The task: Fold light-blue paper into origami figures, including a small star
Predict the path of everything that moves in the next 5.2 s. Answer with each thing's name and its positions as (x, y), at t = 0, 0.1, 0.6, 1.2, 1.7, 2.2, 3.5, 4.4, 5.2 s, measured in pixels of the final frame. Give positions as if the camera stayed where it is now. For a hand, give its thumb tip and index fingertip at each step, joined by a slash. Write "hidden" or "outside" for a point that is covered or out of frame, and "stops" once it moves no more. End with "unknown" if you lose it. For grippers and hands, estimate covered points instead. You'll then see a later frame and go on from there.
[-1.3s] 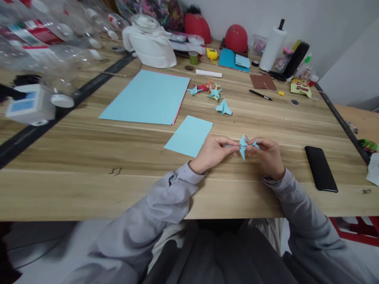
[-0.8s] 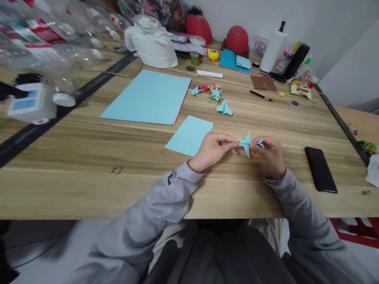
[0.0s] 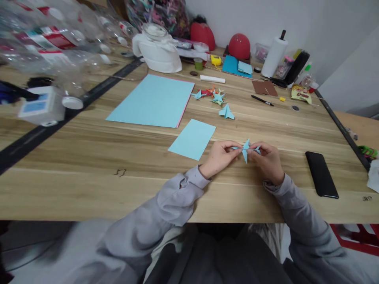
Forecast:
small light-blue origami star: (246, 149) (244, 151) (237, 151) (254, 117) (251, 117) stops
small light-blue paper sheet: (192, 140) (192, 140) (192, 140) (192, 140) (192, 140) (192, 140) (190, 136) (216, 152) (244, 145)
small orange-handled scissors: hidden hidden hidden (256, 151) (256, 151) (256, 151) (256, 151) (253, 146) (279, 144)
left hand: (243, 149)/(244, 149) (240, 150)/(243, 151) (237, 153)/(240, 153) (231, 144)/(235, 144) (232, 145)/(235, 146) (231, 145)/(235, 145) (211, 136)/(202, 129) (217, 143)/(215, 129) (232, 141)/(227, 132)
right hand: (246, 150)/(249, 150) (246, 150)/(248, 148) (241, 156)/(239, 158) (258, 120)/(256, 122) (259, 119)/(260, 122) (254, 118)/(255, 120) (222, 128)/(226, 121) (257, 149)/(252, 146) (254, 138)/(256, 144)

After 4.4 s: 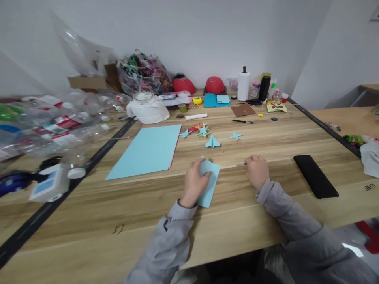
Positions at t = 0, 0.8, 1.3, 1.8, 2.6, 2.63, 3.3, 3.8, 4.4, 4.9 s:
small light-blue paper sheet: (208, 181) (227, 169) (225, 175) (224, 176) (212, 161) (212, 161) (212, 163) (213, 163) (211, 161) (205, 159)
small orange-handled scissors: (243, 164) (260, 158) (260, 158) (260, 158) (251, 166) (251, 166) (250, 166) (245, 165) (236, 163) (231, 169)
left hand: (209, 171)/(205, 158) (218, 167)/(214, 159) (220, 167)/(218, 172) (219, 166)/(212, 176) (203, 157)/(206, 156) (203, 157)/(206, 156) (204, 157)/(204, 158) (206, 157)/(204, 156) (207, 158)/(202, 155) (209, 160)/(204, 157)
right hand: (249, 165)/(244, 164) (238, 159)/(243, 162) (236, 160)/(242, 168) (235, 159)/(240, 164) (257, 163)/(256, 164) (257, 163)/(256, 164) (255, 164)/(255, 167) (248, 166)/(246, 164) (231, 168)/(236, 163) (227, 177)/(231, 167)

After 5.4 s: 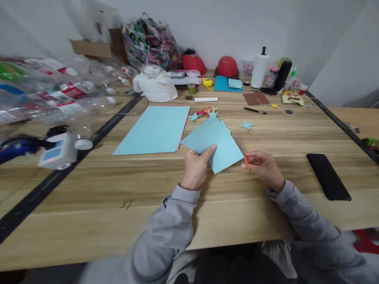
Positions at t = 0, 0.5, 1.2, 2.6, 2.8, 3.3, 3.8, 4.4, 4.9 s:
small light-blue paper sheet: (216, 144) (218, 147) (221, 149) (223, 151) (222, 150) (224, 151) (224, 152) (225, 152) (228, 159)
left hand: (218, 145)/(210, 137) (219, 146)/(213, 143) (219, 148)/(214, 146) (222, 149)/(216, 147) (222, 149)/(216, 146) (223, 150)/(216, 146) (225, 151)/(219, 147) (226, 152)/(221, 149) (226, 151)/(223, 149)

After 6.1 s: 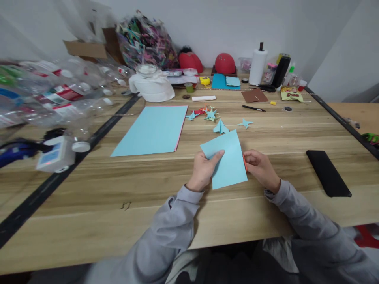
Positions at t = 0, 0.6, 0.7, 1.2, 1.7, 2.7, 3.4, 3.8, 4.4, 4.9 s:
left hand: (226, 151)/(222, 151) (226, 151)/(221, 151) (226, 151)/(221, 151) (229, 154)/(225, 151) (229, 154)/(226, 152) (224, 150)/(220, 152) (224, 150)/(220, 152) (225, 152)/(221, 153) (225, 152)/(221, 153) (219, 148)/(215, 149)
right hand: (236, 165)/(240, 160) (238, 163)/(241, 160) (238, 162)/(242, 160) (237, 163)/(241, 159) (238, 164)/(241, 159) (237, 165)/(240, 161) (236, 165)/(240, 161) (236, 165)/(240, 162) (237, 163)/(242, 161) (239, 158)/(245, 158)

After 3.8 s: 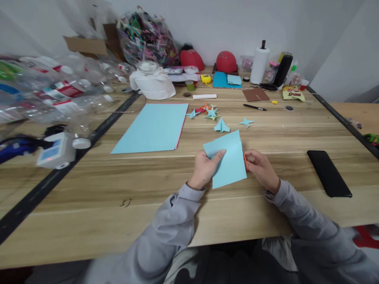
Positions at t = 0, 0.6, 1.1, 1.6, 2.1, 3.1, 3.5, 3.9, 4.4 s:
small light-blue paper sheet: (227, 159) (227, 158) (224, 154) (219, 150) (223, 152) (225, 154) stops
left hand: (226, 150)/(222, 152) (226, 150)/(222, 151) (220, 146)/(216, 147) (213, 143)/(210, 144) (216, 144)/(213, 149) (218, 146)/(216, 151) (218, 146)/(215, 153) stops

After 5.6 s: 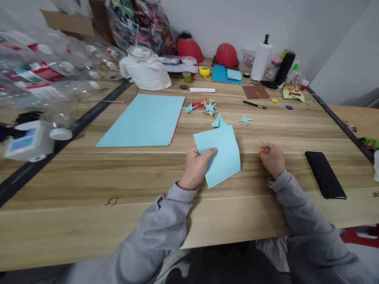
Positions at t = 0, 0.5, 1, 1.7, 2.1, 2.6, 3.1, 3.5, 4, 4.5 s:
small light-blue paper sheet: (220, 155) (221, 155) (220, 151) (227, 160) (226, 165) (229, 169) (230, 172) stops
small orange-handled scissors: (264, 150) (267, 148) (271, 147) stops
left hand: (217, 149)/(213, 152) (217, 149)/(213, 152) (218, 145)/(213, 141) (212, 165)/(216, 166) (218, 174)/(220, 179) (212, 170)/(211, 157) (239, 199)/(234, 177) (242, 203)/(233, 177) stops
right hand: (263, 154)/(260, 148) (264, 148)/(263, 144) (242, 162)/(236, 147) (248, 163)/(238, 164) (244, 171)/(243, 172) (248, 168)/(252, 174) (249, 166)/(250, 170) stops

